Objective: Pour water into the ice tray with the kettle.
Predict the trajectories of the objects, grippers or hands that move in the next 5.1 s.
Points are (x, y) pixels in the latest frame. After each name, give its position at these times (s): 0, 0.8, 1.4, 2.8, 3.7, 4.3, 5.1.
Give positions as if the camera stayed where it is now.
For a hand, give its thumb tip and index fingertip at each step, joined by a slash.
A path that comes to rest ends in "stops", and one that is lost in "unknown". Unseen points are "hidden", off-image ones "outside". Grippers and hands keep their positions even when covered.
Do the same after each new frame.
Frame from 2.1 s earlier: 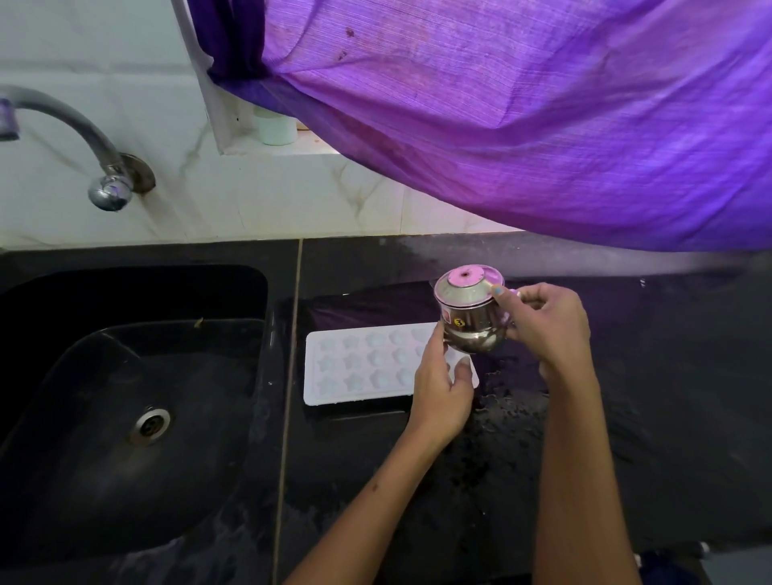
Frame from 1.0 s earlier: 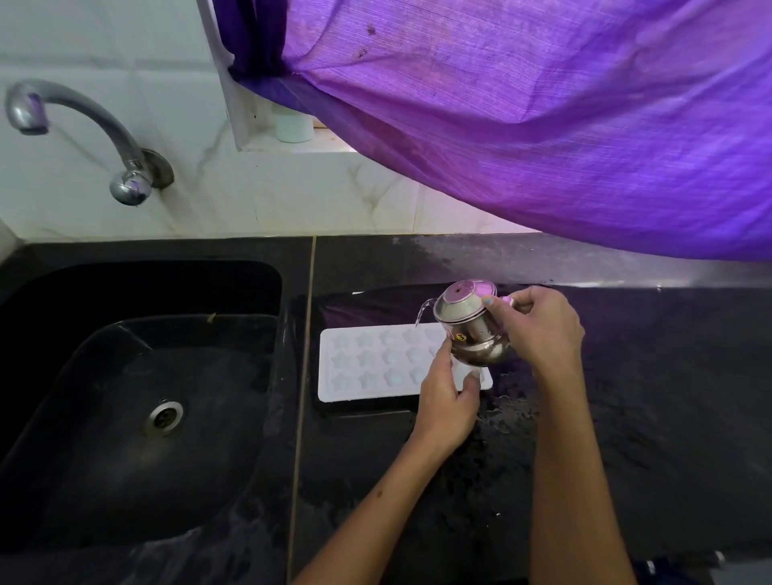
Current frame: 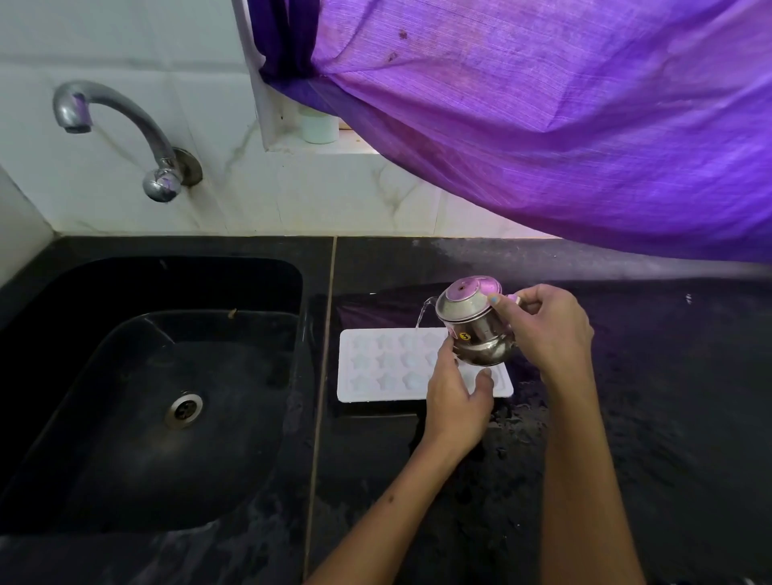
small steel kettle: (475, 320) (471, 321) (464, 310) (443, 319) (418, 316) (432, 319) (557, 341)
left hand: (486, 369)/(466, 328) (483, 369)/(462, 329) (473, 362)/(447, 316) (454, 367)/(431, 324) (439, 365)/(410, 322) (443, 370)/(413, 323) (570, 397)/(548, 347)
right hand: (489, 289)/(504, 304) (485, 291)/(499, 305) (485, 281)/(498, 300) (455, 285)/(473, 300) (425, 281)/(440, 293) (446, 287)/(460, 311) (570, 307)/(589, 323)

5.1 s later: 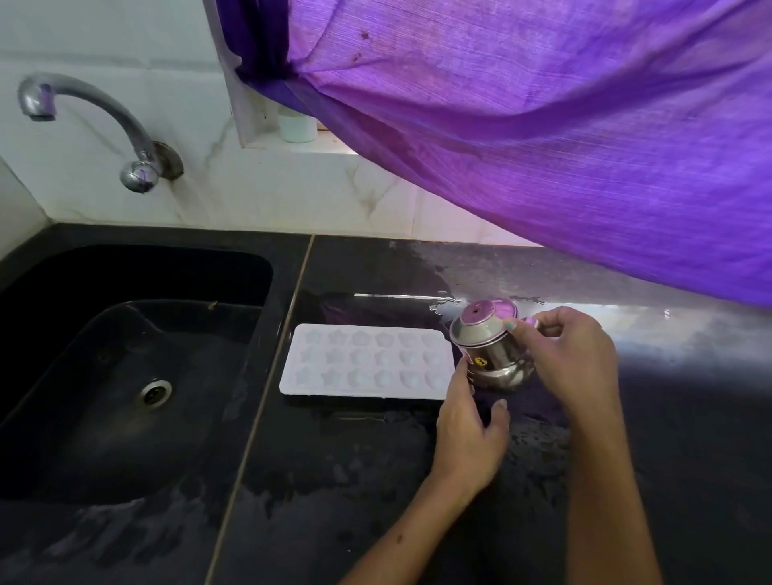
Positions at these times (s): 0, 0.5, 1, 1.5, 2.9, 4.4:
small steel kettle: (492, 344) (495, 349) (500, 347) (482, 343) (457, 334) (424, 332)
left hand: (502, 403)/(483, 350) (510, 407)/(495, 361) (510, 403)/(494, 357) (496, 401)/(472, 350) (467, 392)/(443, 341) (431, 393)/(408, 339)
right hand: (505, 310)/(524, 328) (506, 316)/(523, 327) (513, 316)/(531, 329) (493, 311)/(511, 322) (469, 300)/(487, 313) (437, 303)/(456, 317)

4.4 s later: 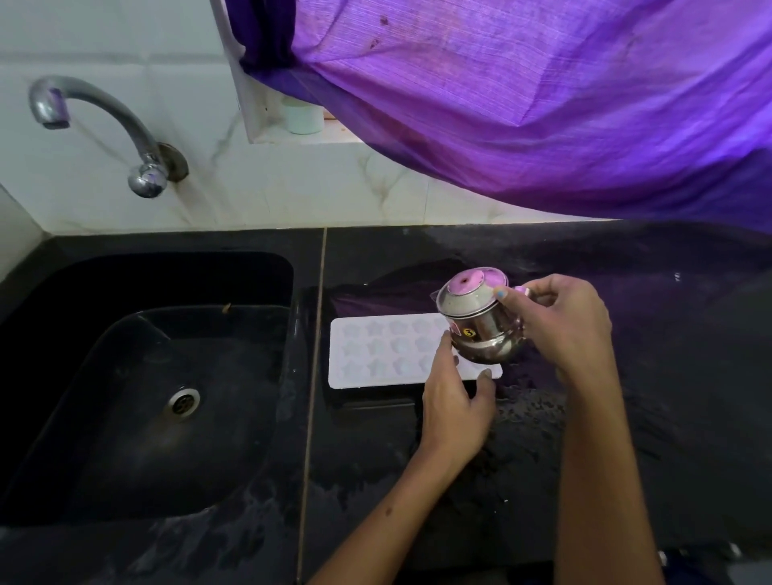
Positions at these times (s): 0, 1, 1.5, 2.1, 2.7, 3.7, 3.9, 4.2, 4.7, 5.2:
small steel kettle: (479, 315) (460, 324) (451, 313) (437, 320) (434, 320) (403, 320) (405, 321) (418, 320) (523, 323) (558, 344)
left hand: (490, 373)/(458, 323) (471, 376)/(455, 334) (459, 368)/(429, 322) (448, 368)/(428, 331) (444, 371)/(422, 329) (424, 369)/(398, 332) (425, 370)/(398, 332) (433, 370)/(400, 327) (538, 384)/(500, 334) (570, 396)/(534, 354)
right hand: (493, 285)/(511, 297) (464, 292)/(486, 307) (461, 281)/(478, 297) (437, 290)/(455, 298) (436, 291)/(457, 303) (402, 285)/(422, 291) (405, 287)/(423, 291) (425, 288)/(442, 299) (539, 296)/(555, 307) (568, 317)/(594, 328)

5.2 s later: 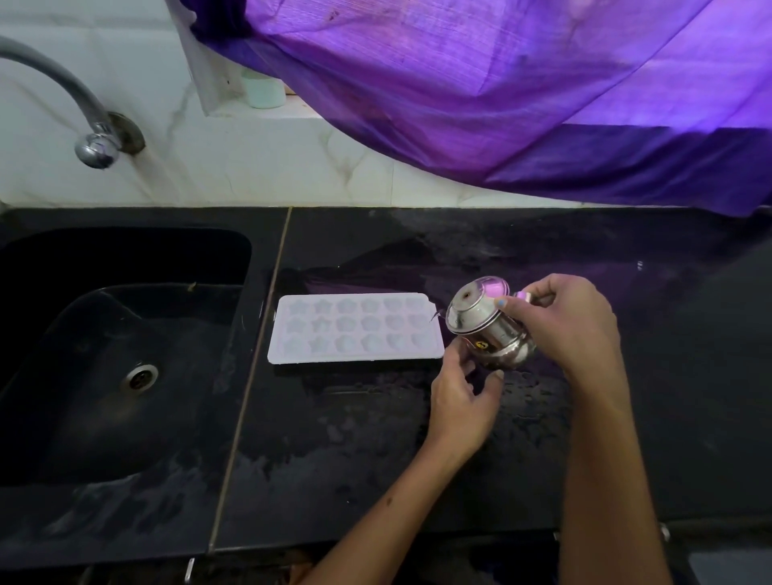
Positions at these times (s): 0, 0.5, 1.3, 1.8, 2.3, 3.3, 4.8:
small steel kettle: (489, 322) (488, 322) (466, 315) (461, 317) (459, 311) (430, 313) (399, 316)
left hand: (499, 374)/(470, 333) (493, 370)/(468, 331) (479, 367)/(450, 327) (476, 367)/(448, 328) (467, 365)/(441, 323) (450, 364)/(423, 329) (411, 373)/(391, 333)
right hand: (496, 295)/(519, 305) (491, 295)/(513, 305) (468, 290)/(489, 294) (461, 291)/(482, 296) (467, 285)/(483, 293) (432, 282)/(452, 291) (398, 284)/(416, 294)

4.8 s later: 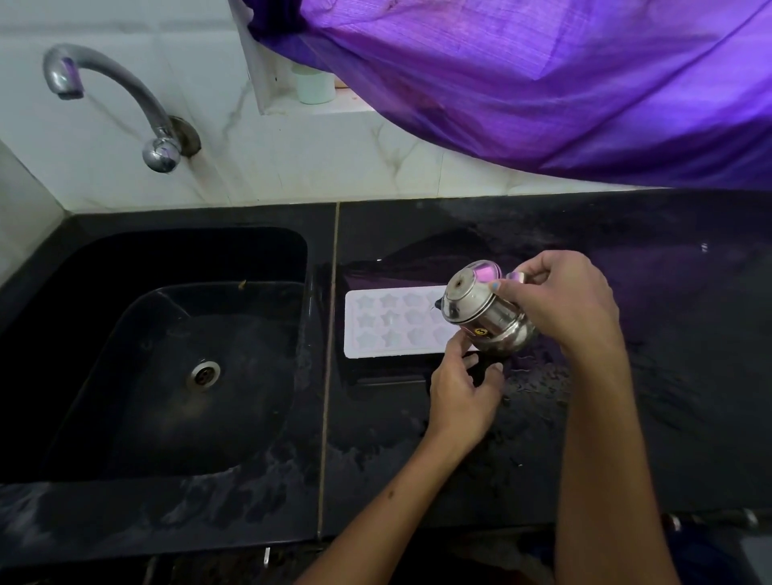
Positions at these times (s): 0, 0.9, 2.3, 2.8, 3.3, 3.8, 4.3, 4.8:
small steel kettle: (486, 309) (469, 301) (451, 300) (426, 304) (422, 304) (421, 286) (418, 276) (408, 240)
left hand: (498, 364)/(471, 325) (476, 355)/(452, 315) (467, 366)/(435, 313) (456, 367)/(428, 319) (451, 365)/(423, 320) (403, 337)/(385, 287) (395, 301)/(381, 261) (388, 253)/(390, 231)
right hand: (490, 276)/(512, 286) (472, 273)/(494, 280) (454, 272)/(474, 280) (428, 273)/(448, 282) (422, 274)/(443, 281) (447, 264)/(457, 274) (453, 266)/(458, 272) (435, 230)/(435, 234)

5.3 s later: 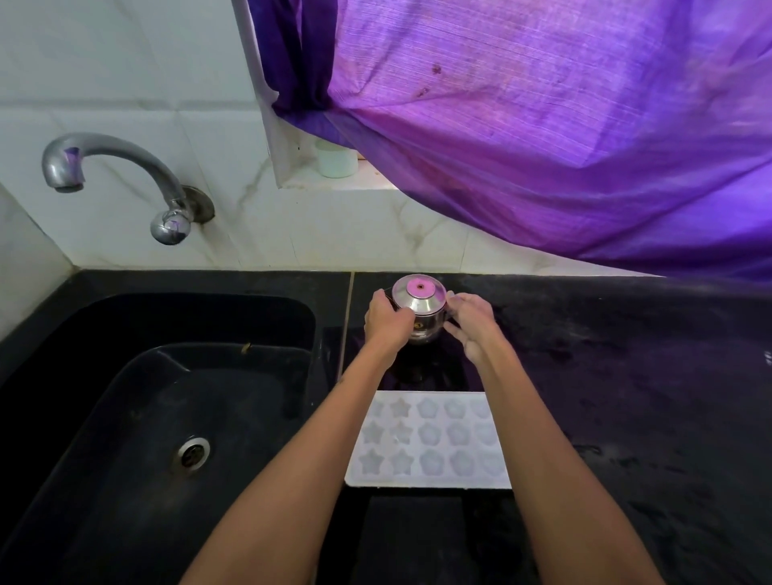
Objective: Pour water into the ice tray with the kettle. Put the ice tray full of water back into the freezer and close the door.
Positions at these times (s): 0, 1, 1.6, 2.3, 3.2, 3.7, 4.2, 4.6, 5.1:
white plastic ice tray: (439, 438) (439, 438) (444, 441) (440, 445) outside hidden hidden hidden hidden
left hand: (405, 314)/(391, 299) (382, 321)/(361, 304) (348, 405)/(345, 415) (346, 445)/(360, 445) outside unknown
right hand: (445, 295)/(443, 299) (484, 304)/(487, 317) (527, 407)/(531, 432) (531, 426)/(531, 447) (242, 569)/(242, 563) outside unknown

